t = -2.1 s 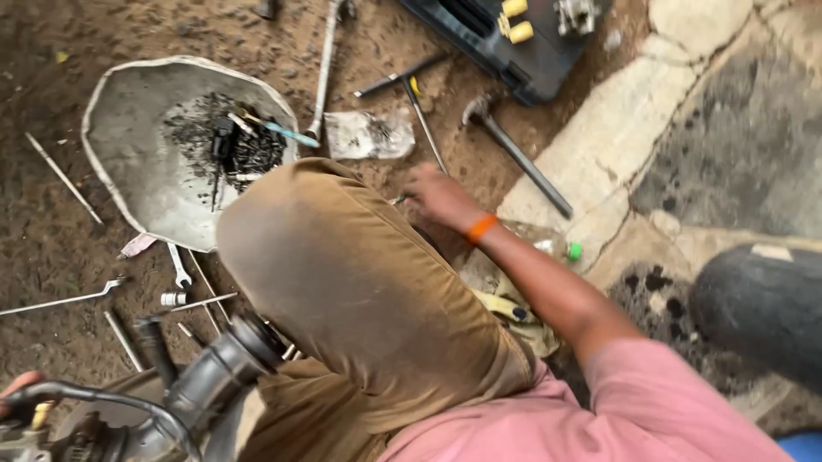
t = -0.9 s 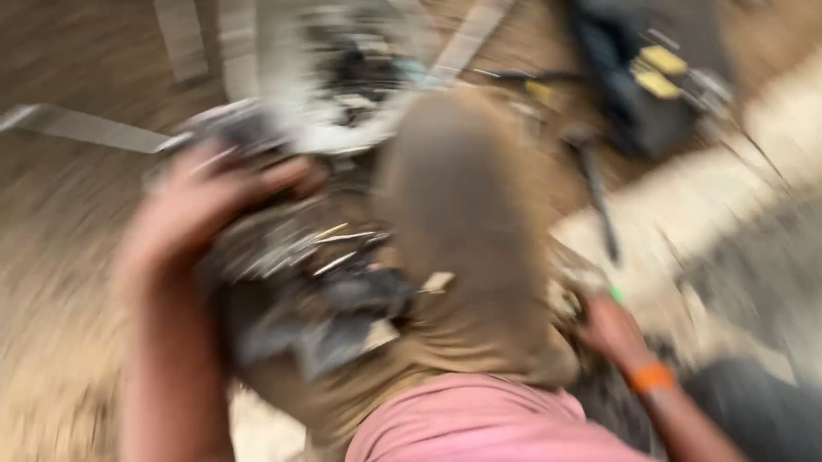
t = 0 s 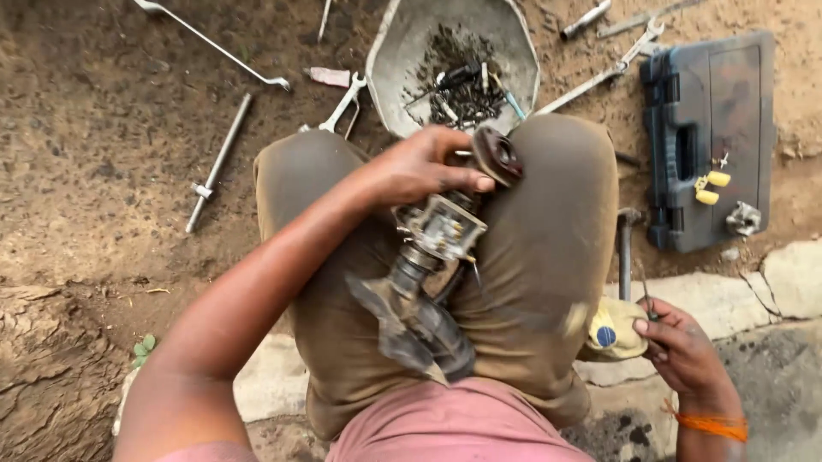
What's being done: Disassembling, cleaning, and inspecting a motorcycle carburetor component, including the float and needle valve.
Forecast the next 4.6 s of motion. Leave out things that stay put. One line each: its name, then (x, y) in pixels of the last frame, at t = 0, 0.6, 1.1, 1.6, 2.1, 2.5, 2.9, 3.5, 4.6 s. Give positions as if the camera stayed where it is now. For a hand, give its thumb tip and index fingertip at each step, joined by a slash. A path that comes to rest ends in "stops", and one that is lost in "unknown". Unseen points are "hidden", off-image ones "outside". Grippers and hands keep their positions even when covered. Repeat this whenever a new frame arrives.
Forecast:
metal carburetor with black intake hose: (443, 231) (439, 206) (439, 206) (439, 206) (437, 200) (451, 199) (455, 188) (453, 195) (467, 205)
green-handled screwdriver: (651, 312) hidden hidden (571, 247) (598, 232) (589, 241) (581, 229) (574, 228) (541, 225)
yellow cloth rag: (614, 330) (617, 339) (443, 292) (252, 312) (312, 281) stops
left hand: (488, 188)/(506, 172) (621, 401)/(629, 271) (426, 307)/(400, 298) (240, 275)/(202, 271) (445, 242)/(415, 174) (460, 236)/(442, 121) (460, 229)/(461, 156) (477, 242)/(470, 174) (484, 224)/(473, 178)
right hand: (642, 325)/(637, 318) (669, 337)/(650, 311) (440, 368)/(433, 349) (583, 250)/(549, 232) (599, 250)/(607, 223) (585, 248)/(584, 224) (575, 237)/(574, 216) (572, 233)/(566, 219) (550, 233)/(580, 256)

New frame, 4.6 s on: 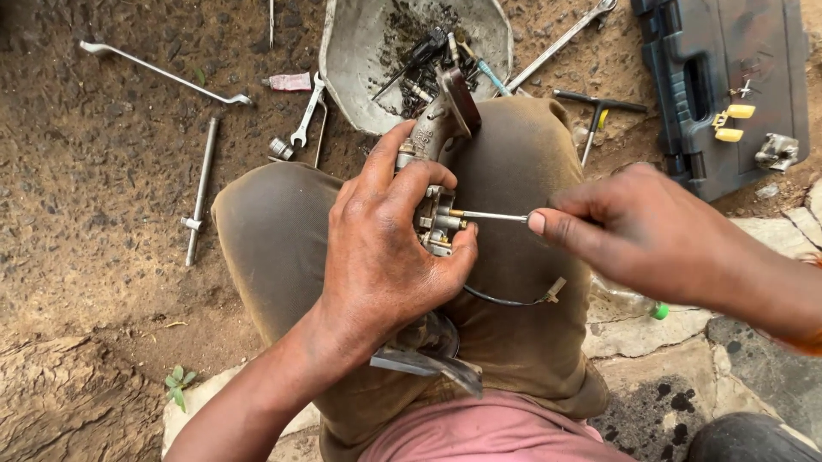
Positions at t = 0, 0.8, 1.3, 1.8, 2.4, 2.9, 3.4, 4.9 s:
metal carburetor with black intake hose: (434, 218) (425, 219) (420, 221) (426, 222) (462, 238) (477, 238) stops
green-handled screwdriver: (529, 219) (529, 226) (541, 240) (562, 337) (542, 414) stops
small brass carburetor jet: (448, 212) (448, 212) (448, 212) (448, 212) (486, 220) (502, 226) stops
left hand: (461, 230)/(442, 183) (455, 234)/(438, 187) (451, 238)/(430, 188) (464, 263)/(439, 186) (484, 266)/(476, 185) (489, 270)/(490, 180) stops
right hand: (540, 228)/(577, 247) (552, 247)/(565, 220) (533, 246)/(549, 216) (574, 346)/(586, 334) (494, 216)/(503, 220) (505, 225)/(501, 214) (508, 217)/(504, 226) (513, 226)/(505, 227)

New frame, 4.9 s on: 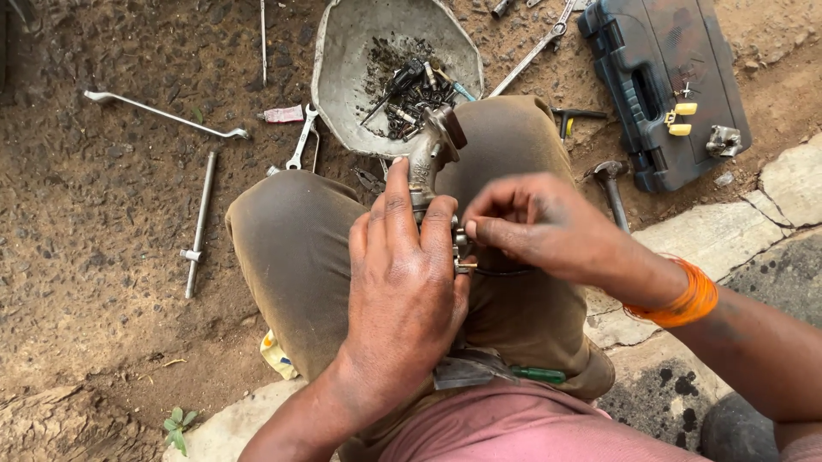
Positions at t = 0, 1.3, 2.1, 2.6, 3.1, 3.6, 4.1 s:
metal carburetor with black intake hose: (443, 237) (442, 238) (382, 74) (346, 35) (300, 31) (140, 303) (397, 414)
small brass carburetor jet: (466, 228) (464, 227) (403, 55) (365, 24) outside (384, 35) (380, 75)
left hand: (460, 275)/(444, 194) (458, 278)/(443, 200) (403, 114)/(376, 21) (362, 58)/outside (334, 37)/outside (208, 284)/(141, 228) (378, 451)/(427, 404)
right hand: (473, 232)/(468, 234) (474, 228)/(471, 235) (408, 64)/(408, 74) (373, 20)/(372, 19) outside/(384, 5) (406, 21)/(399, 45) (393, 66)/(389, 86)

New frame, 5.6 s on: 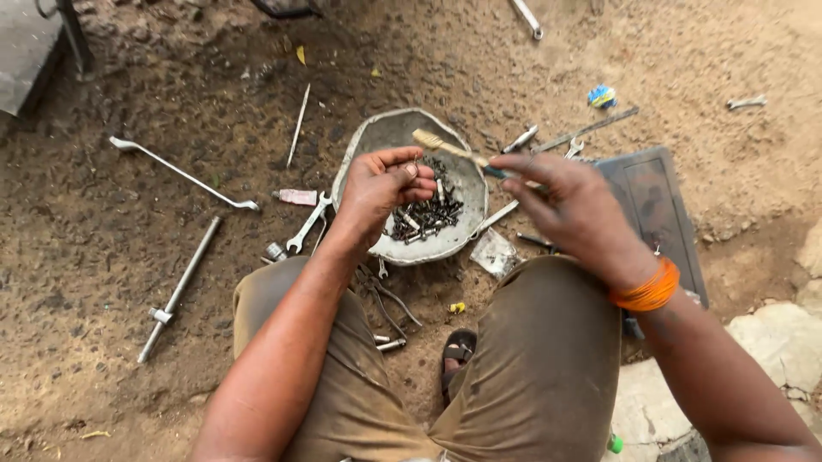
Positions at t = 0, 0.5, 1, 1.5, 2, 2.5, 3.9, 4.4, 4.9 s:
small brass carburetor jet: (416, 167) (414, 157) (413, 162) (415, 155) (415, 168) (411, 167) hidden hidden (450, 148)
blue-handled toothbrush: (475, 159) (467, 158) (472, 166) (489, 143) (484, 184) (465, 176) (474, 216) stops
clear plastic bottle with green cap: (602, 409) (602, 409) (602, 409) (602, 409) (602, 409) (602, 409) (602, 409) (663, 364) outside
left hand: (412, 163)/(420, 153) (409, 161)/(422, 141) (406, 163)/(421, 141) (409, 169)/(420, 149) (408, 167)/(416, 144) (412, 175)/(398, 144) unknown
right hand: (508, 185)/(496, 162) (504, 184)/(489, 160) (511, 191)/(496, 171) (515, 176)/(503, 155) (506, 200)/(496, 182) (498, 199)/(490, 179) (619, 363)/(624, 364) (572, 374)/(572, 361) (797, 241)/(820, 222)

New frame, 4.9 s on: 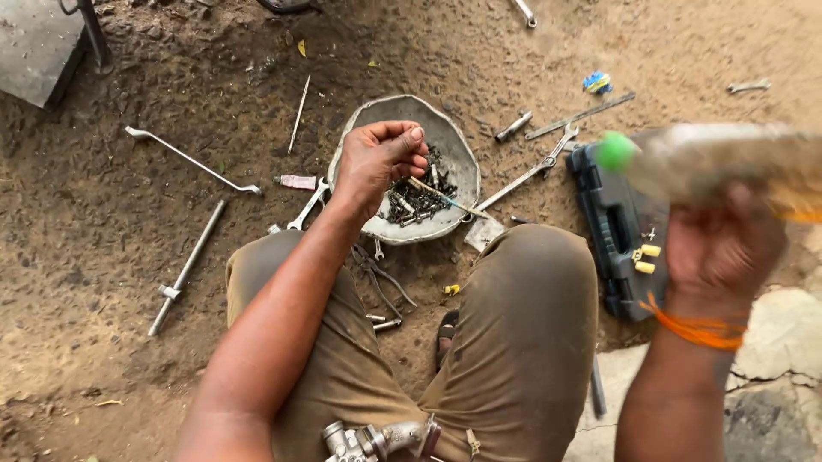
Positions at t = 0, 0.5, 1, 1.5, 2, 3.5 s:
small brass carburetor jet: (421, 131) (416, 113) (431, 123) (431, 119) (429, 122) (431, 135)
clear plastic bottle with green cap: (726, 164) (563, 142) (585, 144) (590, 138) (583, 142) (646, 270)
left hand: (415, 132)/(420, 128) (404, 112)/(417, 114) (411, 117)/(422, 114) (411, 114)/(424, 114) (411, 116)/(425, 114) (431, 138)/(432, 125)
right hand: (724, 196)/(743, 177) (524, 154)/(554, 128) (556, 152)/(608, 115) (556, 149)/(634, 101) (553, 155)/(639, 105) (660, 270)/(642, 259)

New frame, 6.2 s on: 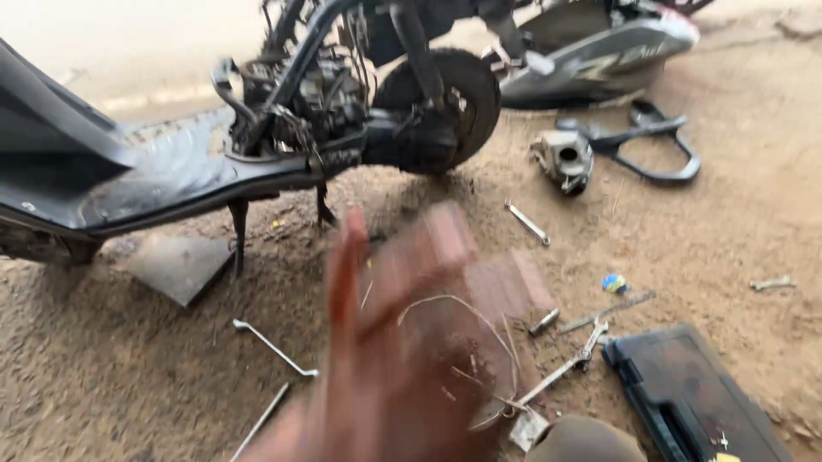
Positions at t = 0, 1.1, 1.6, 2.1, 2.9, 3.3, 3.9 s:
left hand: (499, 313)/(471, 262) (432, 112)/(409, 115) (530, 389)/(525, 366) (532, 341)/(522, 326) (417, 109)/(405, 109) (416, 117)/(402, 115) (430, 210)/(442, 196)

